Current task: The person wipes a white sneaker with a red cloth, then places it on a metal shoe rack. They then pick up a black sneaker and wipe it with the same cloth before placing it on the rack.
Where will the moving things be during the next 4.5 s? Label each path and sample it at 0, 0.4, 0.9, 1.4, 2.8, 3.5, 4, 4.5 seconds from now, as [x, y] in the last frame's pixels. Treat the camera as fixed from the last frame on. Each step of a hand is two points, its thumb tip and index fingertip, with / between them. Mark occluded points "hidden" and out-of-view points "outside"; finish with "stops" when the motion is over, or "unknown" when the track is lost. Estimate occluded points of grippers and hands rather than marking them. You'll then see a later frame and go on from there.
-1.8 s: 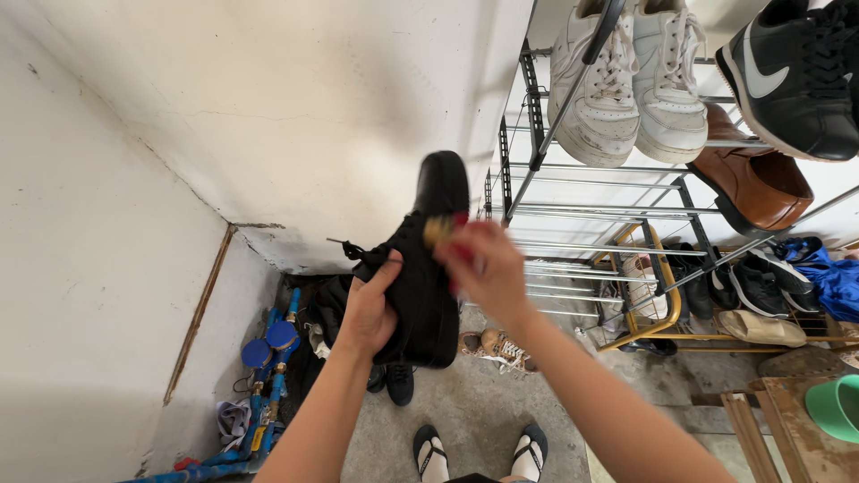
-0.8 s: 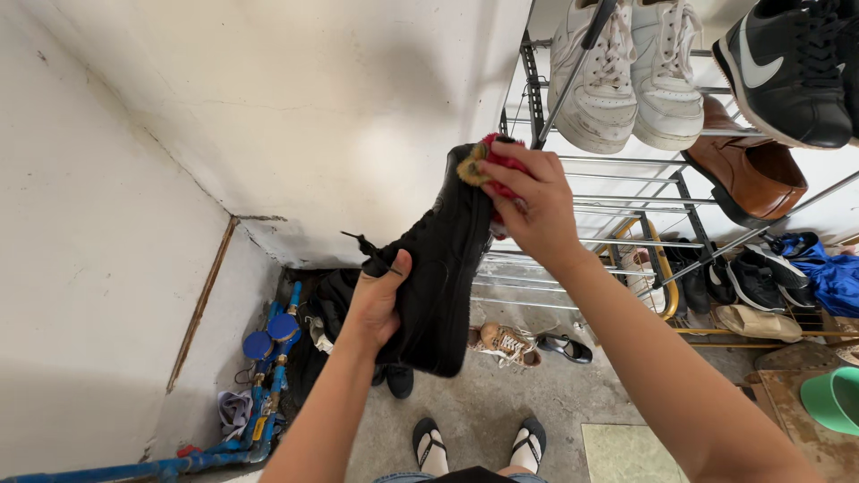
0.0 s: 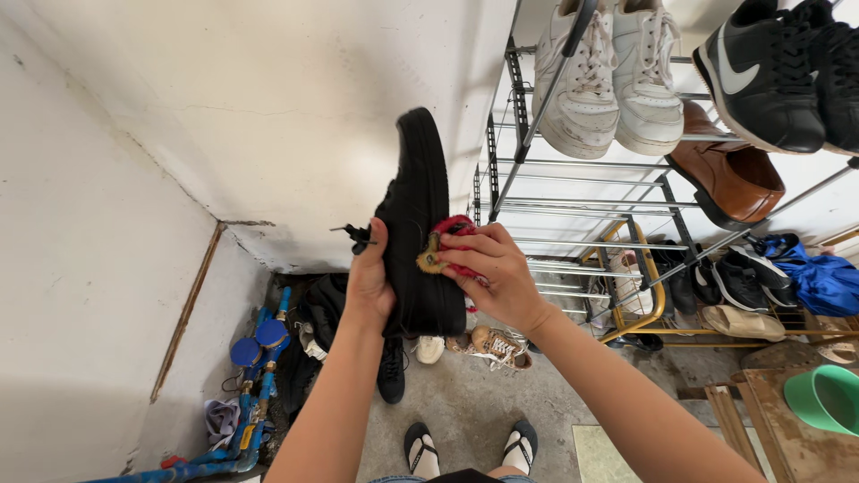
all-black lace-up sneaker: [417, 225] [418, 209] [418, 234] [436, 279] [403, 250] [397, 253] [411, 245] [422, 258]
red patterned cloth: [452, 251] [456, 264] [508, 257] [523, 225] [454, 288] [461, 290] [473, 297] [493, 244]
left hand: [375, 220]/[404, 218] [375, 205]/[398, 201] [388, 223]/[395, 221] [434, 284]/[433, 277] [422, 245]/[441, 247] [421, 251]/[439, 250] [419, 263]/[444, 265] [390, 277]/[433, 283]
right hand: [448, 274]/[439, 256] [464, 293]/[449, 276] [512, 255]/[525, 229] [516, 171]/[516, 168] [445, 311]/[442, 296] [447, 310]/[450, 304] [462, 290]/[464, 283] [482, 218]/[479, 215]

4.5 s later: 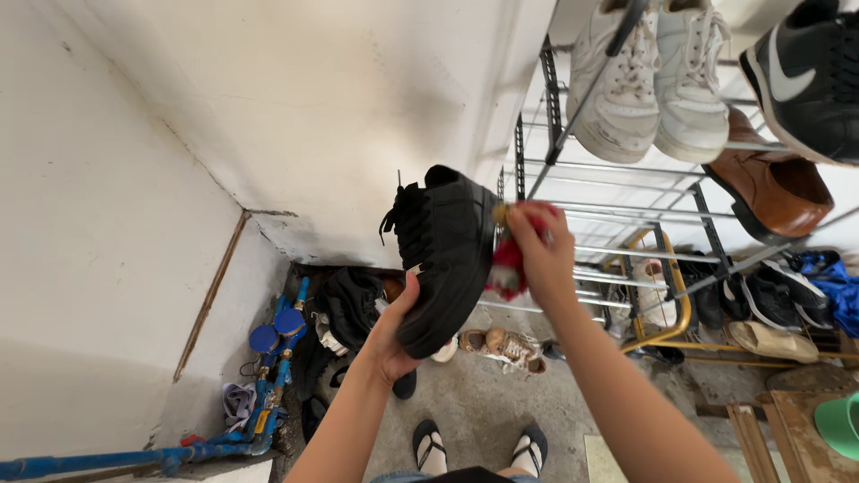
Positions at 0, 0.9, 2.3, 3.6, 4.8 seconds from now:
all-black lace-up sneaker: [443, 258] [433, 262] [423, 263] [539, 266] [672, 278]
red patterned cloth: [517, 248] [507, 220] [466, 295] [612, 355] [716, 369]
left hand: [410, 274]/[452, 283] [419, 279]/[420, 255] [385, 229]/[412, 242] [534, 284]/[476, 268] [661, 275]/[619, 242]
right hand: [507, 221]/[504, 218] [493, 183]/[496, 180] [479, 316]/[469, 308] [608, 294]/[598, 294] [726, 302]/[706, 307]

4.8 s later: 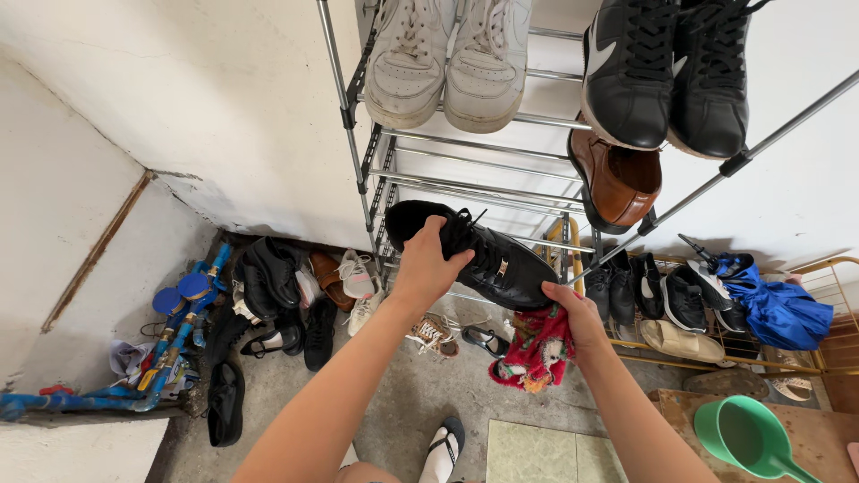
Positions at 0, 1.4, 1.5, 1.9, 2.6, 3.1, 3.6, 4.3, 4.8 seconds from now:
all-black lace-up sneaker: [478, 256] [453, 161] [456, 166] stops
red patterned cloth: [534, 349] [424, 251] [427, 256] [533, 270] [664, 309] [631, 310] [581, 356] [563, 293] [597, 275]
brown leather loafer: [613, 172] [613, 172] [613, 172] [613, 172] [599, 194] [552, 244] [562, 229] [581, 174] [627, 183]
left hand: [474, 254]/[445, 220] [348, 246]/[334, 214] [356, 248]/[343, 216] [407, 260]/[393, 227] [493, 246]/[469, 224] [481, 239]/[473, 248] [527, 277]/[530, 279] [560, 233]/[540, 233] [463, 242]/[460, 241]
right hand: [549, 284]/[539, 290] [465, 201]/[447, 207] [467, 204]/[452, 215] [545, 225]/[595, 216] [646, 261]/[678, 251] [626, 263]/[658, 231] [575, 286]/[570, 284] [598, 224]/[577, 243] [643, 217]/[620, 228]

